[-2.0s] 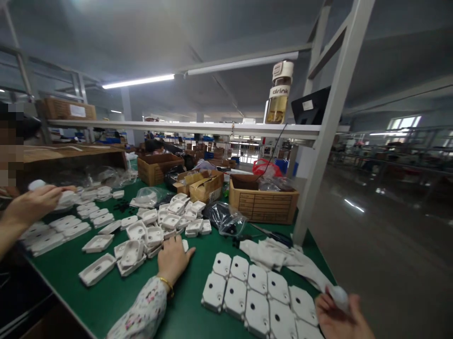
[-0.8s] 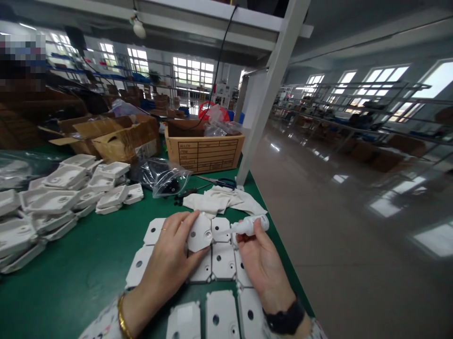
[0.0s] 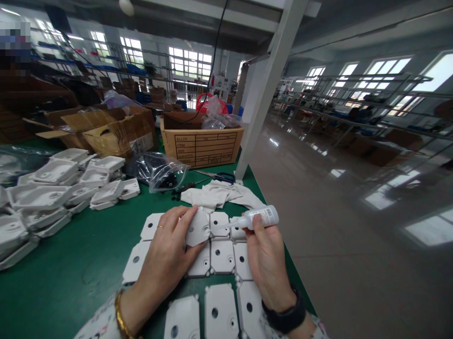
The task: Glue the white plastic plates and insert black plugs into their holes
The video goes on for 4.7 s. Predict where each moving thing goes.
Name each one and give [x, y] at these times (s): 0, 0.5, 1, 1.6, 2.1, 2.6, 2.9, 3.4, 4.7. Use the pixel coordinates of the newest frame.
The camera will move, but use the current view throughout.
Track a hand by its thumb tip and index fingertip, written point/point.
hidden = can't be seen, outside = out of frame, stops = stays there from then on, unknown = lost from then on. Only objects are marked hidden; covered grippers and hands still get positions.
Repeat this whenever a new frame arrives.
white glue bottle: [259, 218] [260, 222] [261, 228] [262, 228] [261, 230] [261, 235] [260, 240] [232, 287] [274, 215]
left hand: [199, 238]/[198, 208] [199, 237]/[198, 209] [200, 241]/[200, 211] [200, 241]/[202, 211] [199, 241]/[201, 212] [200, 240]/[202, 212] [199, 239]/[199, 211] [199, 233]/[188, 207] [201, 234]/[187, 204]
right hand: [260, 212]/[256, 204] [250, 223]/[253, 213] [245, 231]/[253, 219] [246, 231]/[253, 220] [243, 233]/[252, 224] [240, 238]/[250, 226] [237, 241]/[246, 230] [218, 274]/[224, 262] [279, 215]/[276, 210]

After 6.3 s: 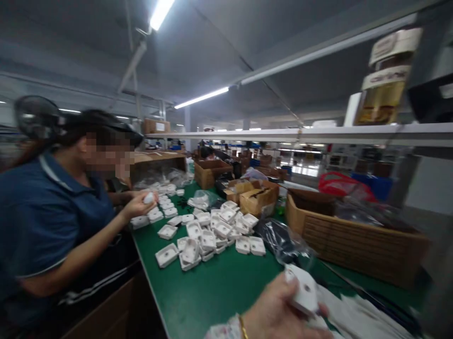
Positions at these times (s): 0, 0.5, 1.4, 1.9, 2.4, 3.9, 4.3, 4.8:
white plastic plate: [302, 289] [312, 307] outside outside outside outside outside outside

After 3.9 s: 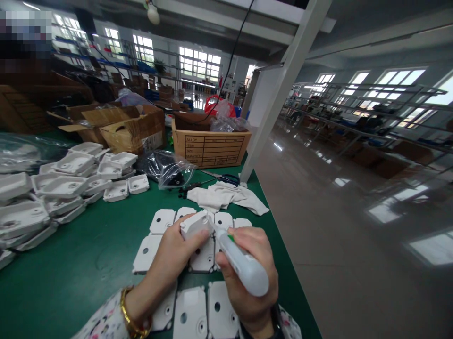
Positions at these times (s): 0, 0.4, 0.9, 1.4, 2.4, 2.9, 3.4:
white glue bottle: [243, 265] [230, 280] [263, 253] [270, 239] [270, 214] [281, 221] [256, 202]
white plastic plate: [196, 226] [196, 228] [197, 235] [198, 239] [176, 217] [104, 308] [146, 280]
left hand: [209, 228]/[203, 219] [205, 225]/[203, 230] [203, 233]/[204, 228] [206, 238]/[210, 232] [175, 217]/[177, 217] [97, 318]/[124, 279] unknown
right hand: [221, 255]/[235, 240] [212, 264]/[224, 252] [240, 249]/[255, 233] [252, 240]/[261, 224] [282, 212]/[277, 207] [283, 217]/[280, 212] [248, 204]/[251, 197]

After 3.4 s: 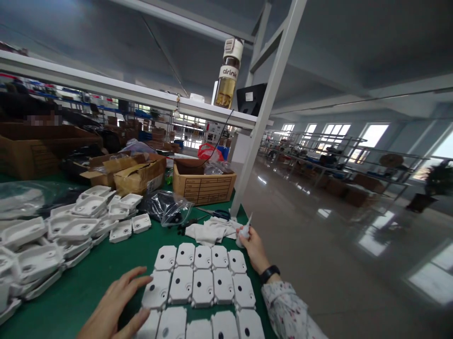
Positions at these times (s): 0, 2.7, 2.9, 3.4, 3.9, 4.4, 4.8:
right hand: [238, 234]/[241, 229] [162, 218]/[168, 213] [169, 222]/[170, 220] [171, 232]/[171, 230] [193, 224]/[191, 226] [195, 237]/[193, 235] [197, 238]/[192, 236]

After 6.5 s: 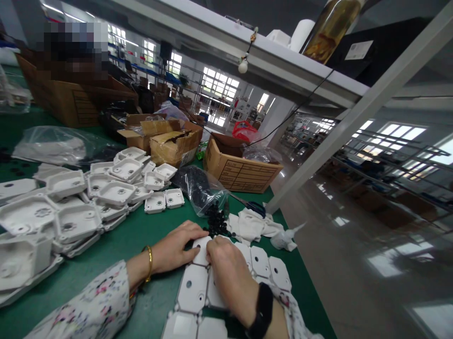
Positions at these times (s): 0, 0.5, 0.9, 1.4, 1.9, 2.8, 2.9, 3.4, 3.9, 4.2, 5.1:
small black plug: hidden hidden hidden [232, 230] [234, 230] [229, 252] [229, 253] [230, 257] [230, 261] hidden hidden
left hand: [198, 250]/[211, 237] [199, 249]/[211, 238] [202, 249]/[211, 239] [209, 260]/[222, 259] [209, 269]/[220, 266] [210, 264]/[222, 264] [215, 260]/[224, 256] [226, 264]/[228, 257] [223, 266]/[228, 255] [225, 264]/[227, 256] [246, 281]/[250, 276]
right hand: [214, 253]/[208, 256] [213, 264]/[209, 266] [209, 258]/[204, 260] [237, 233]/[235, 234] [238, 229]/[236, 230] [231, 253]/[228, 258] [231, 251]/[228, 256] [235, 262]/[230, 264] [235, 264]/[232, 267] [235, 267]/[231, 270] [261, 274]/[257, 276]

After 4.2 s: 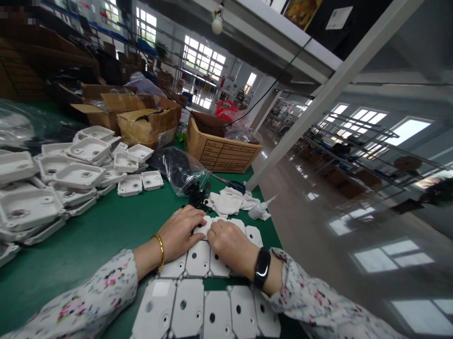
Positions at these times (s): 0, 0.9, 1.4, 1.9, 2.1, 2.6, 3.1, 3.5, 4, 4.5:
small black plug: hidden hidden hidden hidden hidden hidden hidden [206, 198] [231, 203] [267, 244]
left hand: [204, 235]/[207, 228] [222, 246]/[227, 242] [219, 249]/[226, 239] [218, 249]/[224, 239] [218, 249]/[224, 239] [218, 249]/[224, 238] [218, 250]/[224, 240] [215, 252]/[222, 244] [215, 247]/[224, 241] [239, 264]/[244, 238]
right hand: [214, 236]/[211, 239] [237, 240]/[234, 242] [232, 232]/[231, 238] [230, 232]/[231, 240] [229, 233]/[231, 236] [230, 240]/[228, 242] [226, 230]/[224, 233] [208, 202]/[207, 201] [234, 206]/[230, 204] [273, 246]/[271, 245]

